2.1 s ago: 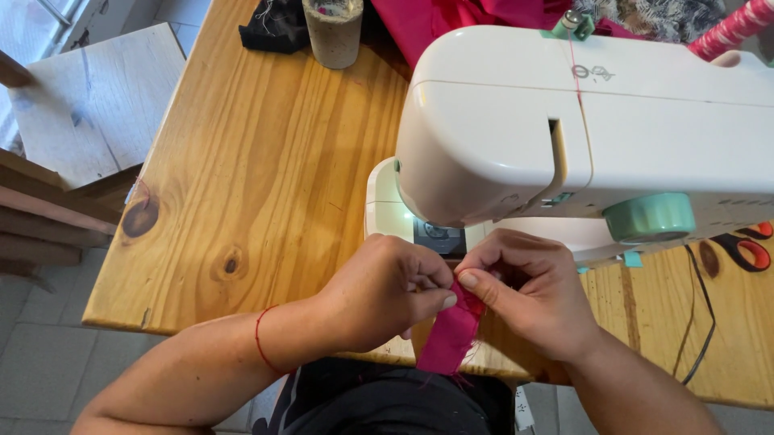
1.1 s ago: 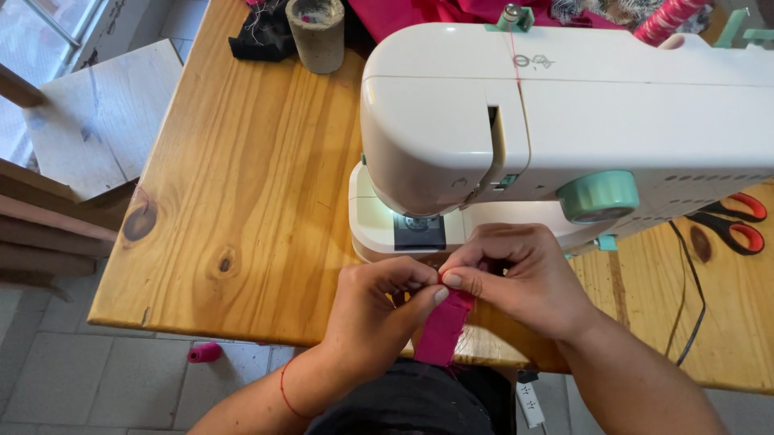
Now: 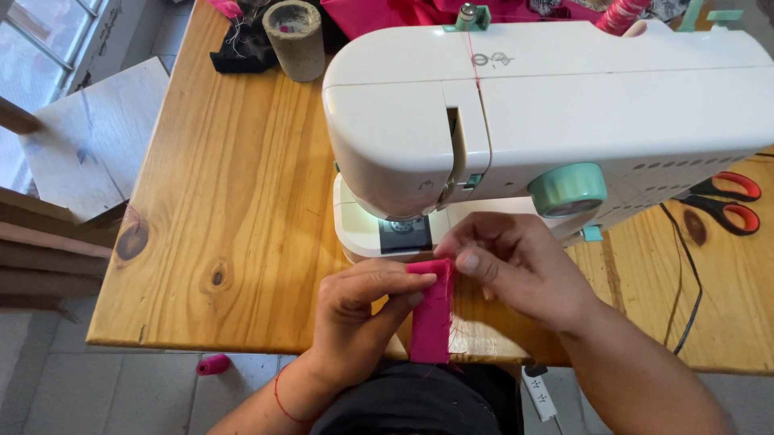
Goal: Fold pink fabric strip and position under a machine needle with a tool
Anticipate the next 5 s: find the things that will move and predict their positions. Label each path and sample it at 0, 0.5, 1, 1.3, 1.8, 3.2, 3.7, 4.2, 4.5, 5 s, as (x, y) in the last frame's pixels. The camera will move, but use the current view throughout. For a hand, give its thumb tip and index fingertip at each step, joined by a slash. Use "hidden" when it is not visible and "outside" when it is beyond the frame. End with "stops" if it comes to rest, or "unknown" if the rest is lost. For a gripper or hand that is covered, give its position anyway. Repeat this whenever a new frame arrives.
pink fabric strip: (431, 315) (431, 318) (423, 317) (423, 314) (420, 313) stops
left hand: (422, 290)/(432, 282) (421, 288)/(435, 284) (414, 284)/(426, 276) (415, 290)/(425, 273) (410, 288)/(422, 272) (406, 283)/(418, 266) stops
right hand: (453, 256)/(440, 258) (433, 276)/(455, 291) (431, 280)/(459, 294) (434, 275)/(457, 291) (433, 280)/(441, 292) (426, 281)/(427, 295) (422, 294)/(421, 288) (424, 274)/(430, 290) (421, 286)/(431, 289) (426, 273)/(425, 285)

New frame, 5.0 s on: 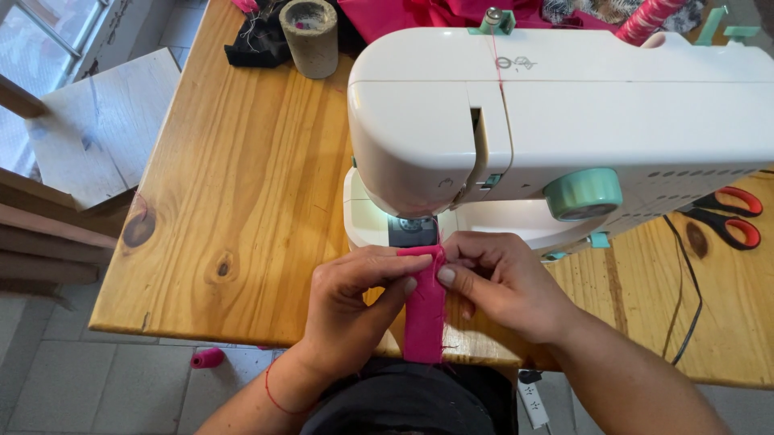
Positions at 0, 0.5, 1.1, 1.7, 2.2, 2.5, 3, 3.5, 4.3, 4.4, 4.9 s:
left hand: (413, 278)/(429, 263) (411, 278)/(427, 263) (412, 278)/(427, 265) (417, 289)/(433, 271) (415, 287)/(427, 269) (415, 286)/(428, 269) (402, 270)/(411, 252) (421, 282)/(412, 242) stops
right hand: (434, 272)/(432, 284) (438, 271)/(428, 282) (447, 267)/(434, 279) (458, 250)/(447, 250) (481, 267)/(479, 237) (435, 285)/(429, 231) (431, 301)/(428, 267) (435, 288)/(435, 268) (432, 282)/(437, 266) (439, 276)/(441, 267) (436, 277)/(438, 283)

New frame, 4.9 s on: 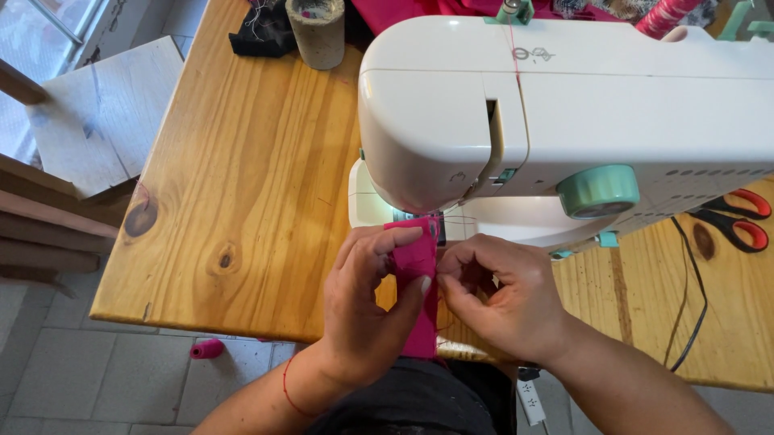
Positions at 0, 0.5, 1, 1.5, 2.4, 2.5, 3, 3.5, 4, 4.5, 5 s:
left hand: (420, 275)/(417, 237) (419, 275)/(422, 247) (429, 276)/(430, 247) (423, 276)/(420, 243) (426, 280)/(429, 250) (426, 281)/(429, 250) (425, 280)/(429, 250) (411, 269)/(412, 236) (421, 275)/(419, 239) (429, 284)/(428, 249) (411, 259)/(413, 265)
right hand: (443, 274)/(445, 280) (443, 273)/(446, 283) (444, 266)/(449, 276) (453, 267)/(455, 281) (451, 276)/(456, 286) (453, 279)/(458, 288) (460, 283)/(461, 292) (472, 276)/(473, 288) (447, 280)/(453, 288) (469, 267)/(470, 259) (440, 278)/(427, 269)

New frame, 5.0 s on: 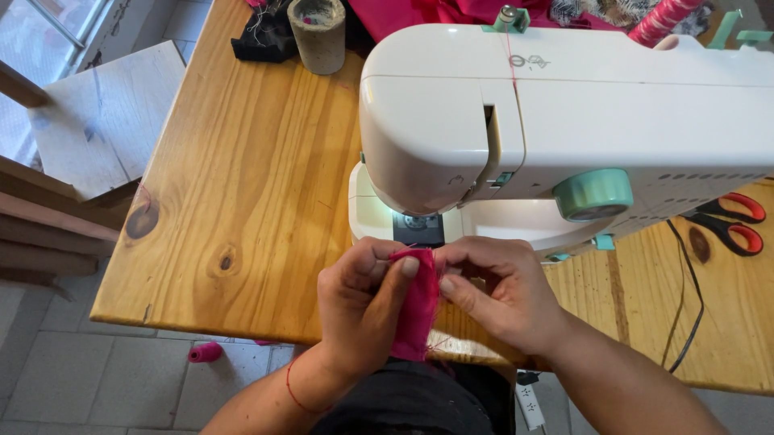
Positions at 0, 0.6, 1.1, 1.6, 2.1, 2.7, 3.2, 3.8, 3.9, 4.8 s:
left hand: (410, 260)/(412, 266) (422, 266)/(426, 265) (431, 267)/(429, 267) (427, 269)/(426, 269) (437, 281)/(435, 275) (434, 273)/(433, 270) (416, 260)/(414, 266) (425, 264)/(427, 266) (432, 268)/(429, 269) (416, 261)/(435, 265)
right hand: (438, 279)/(426, 270) (440, 275)/(440, 273) (441, 270)/(440, 274) (436, 271)/(443, 274) (440, 268)/(443, 268) (440, 269)/(441, 276) (451, 260)/(446, 264) (426, 279)/(431, 287) stops

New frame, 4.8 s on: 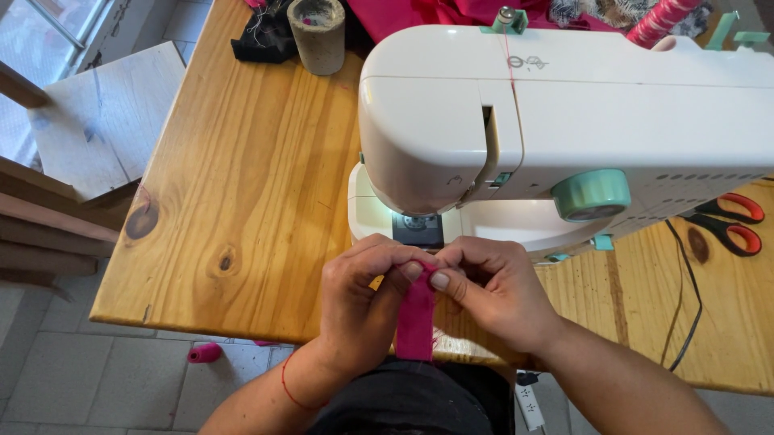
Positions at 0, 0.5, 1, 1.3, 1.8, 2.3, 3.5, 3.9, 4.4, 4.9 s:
left hand: (415, 260)/(434, 264) (396, 259)/(411, 216) (421, 274)/(413, 244) (416, 263)/(416, 265) (422, 265)/(422, 267) (412, 257)/(397, 277) (413, 290)/(418, 297) (417, 309)/(411, 316) (414, 283)/(408, 276) (426, 270)/(418, 280)
right hand: (429, 275)/(433, 284) (435, 263)/(439, 278) (435, 262)/(435, 274) (430, 268)/(432, 270) (438, 268)/(453, 255) (435, 275)/(432, 270) (429, 295)/(435, 284) (443, 298)/(439, 302) (430, 288)/(437, 292) (435, 273)/(445, 290)

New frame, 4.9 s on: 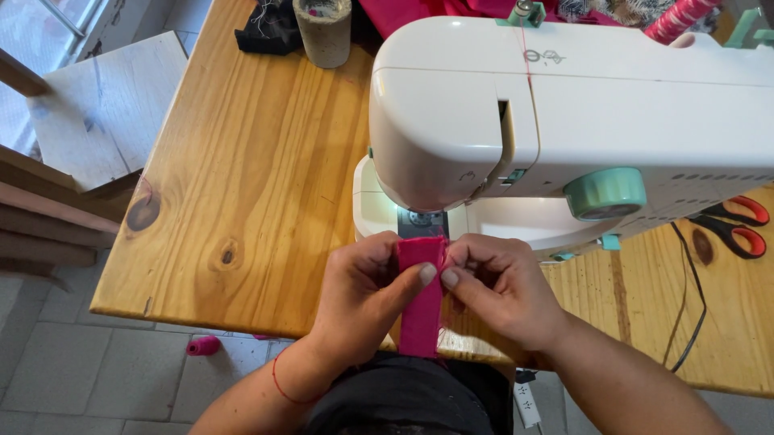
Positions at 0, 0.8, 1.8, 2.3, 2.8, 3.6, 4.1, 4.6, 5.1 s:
pink fabric strip: (421, 302) (423, 304) (422, 296) (424, 302) (428, 296) (415, 296) (376, 276) (428, 252) (333, 186)
left hand: (432, 266)/(423, 276) (434, 273)/(408, 293) (433, 266)/(432, 277) (433, 268)/(426, 275) (437, 278)/(422, 291) (419, 264)/(414, 272) (369, 223)/(370, 209) (457, 166)/(447, 156) (213, 30)/(199, 22)
right hand: (440, 270)/(450, 287) (442, 274)/(449, 283) (453, 270)/(451, 280) (442, 276)/(453, 288) (449, 275)/(461, 287) (455, 273)/(461, 277) (409, 263)/(427, 226) (488, 203)/(493, 161) (461, 401)/(435, 395)

